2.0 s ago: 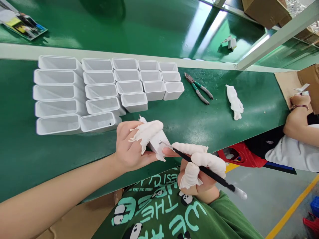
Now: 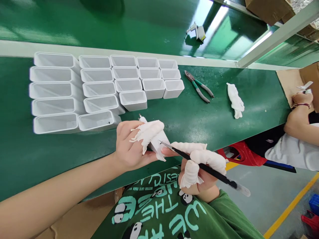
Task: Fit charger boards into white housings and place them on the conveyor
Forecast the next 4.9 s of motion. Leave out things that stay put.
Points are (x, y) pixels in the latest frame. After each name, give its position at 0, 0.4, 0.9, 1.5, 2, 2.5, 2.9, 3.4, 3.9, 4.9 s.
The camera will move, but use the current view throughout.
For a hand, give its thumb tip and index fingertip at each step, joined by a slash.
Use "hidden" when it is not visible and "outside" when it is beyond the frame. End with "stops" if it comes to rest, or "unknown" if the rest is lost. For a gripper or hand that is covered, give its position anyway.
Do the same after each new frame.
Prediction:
black tweezers: (206, 168) (206, 168) (206, 168) (207, 167) (208, 166) (218, 151) (205, 147) (202, 146) (198, 140) (200, 145)
right hand: (188, 162)/(198, 160) (189, 161)/(194, 158) (190, 160)/(198, 155) (188, 159)/(196, 157) (190, 160)/(194, 157) (200, 154)/(205, 145) (196, 148)/(197, 141) (193, 146)/(195, 139) (193, 139)/(191, 134) (194, 146)/(193, 141)

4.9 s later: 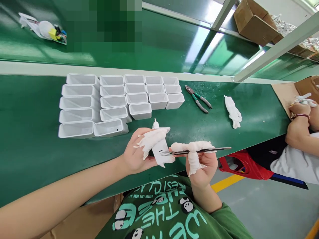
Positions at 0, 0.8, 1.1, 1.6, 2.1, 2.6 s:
white charger housing with board and plug: (160, 149) (159, 130) (176, 135) (179, 135) (195, 92) (180, 52)
black tweezers: (196, 151) (193, 137) (194, 144) (187, 144) (202, 96) (187, 49)
left hand: (170, 156)/(164, 132) (169, 141)/(155, 117) (172, 149)/(170, 130) (165, 141)/(164, 123) (148, 131)/(150, 121) (140, 123)/(146, 118)
right hand: (190, 151)/(190, 146) (188, 136)/(181, 139) (178, 139)/(182, 136) (184, 135)/(184, 135) (194, 94)/(199, 97) (186, 55)/(188, 58)

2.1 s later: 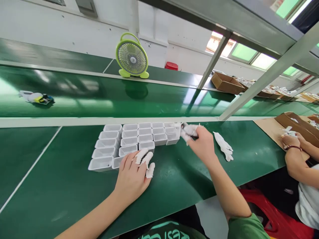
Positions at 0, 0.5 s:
white charger housing with board and plug: (185, 132) (175, 107)
black tweezers: (190, 135) (180, 105)
left hand: (150, 163)/(153, 155) (145, 157)/(150, 153)
right hand: (184, 134)/(189, 136) (179, 108)/(181, 109)

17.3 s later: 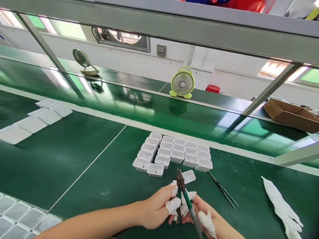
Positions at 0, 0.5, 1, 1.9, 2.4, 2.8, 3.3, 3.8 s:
green-handled cutting pliers: (184, 198) (185, 200) (182, 202) (184, 202) (182, 195) (184, 188) (187, 191) (194, 183)
left hand: (182, 200)/(184, 207) (182, 201)/(189, 205) (184, 217)/(176, 211) (183, 217)/(183, 205) (185, 207)/(175, 213) (184, 191)/(184, 203) (184, 192)/(183, 208) (184, 194)/(192, 204)
right hand: (196, 214)/(175, 199) outside/(177, 198) (185, 237)/(186, 186) (188, 222)/(195, 193) (188, 214)/(194, 190) (193, 203)/(188, 197) (199, 208)/(190, 209) (202, 201)/(193, 197)

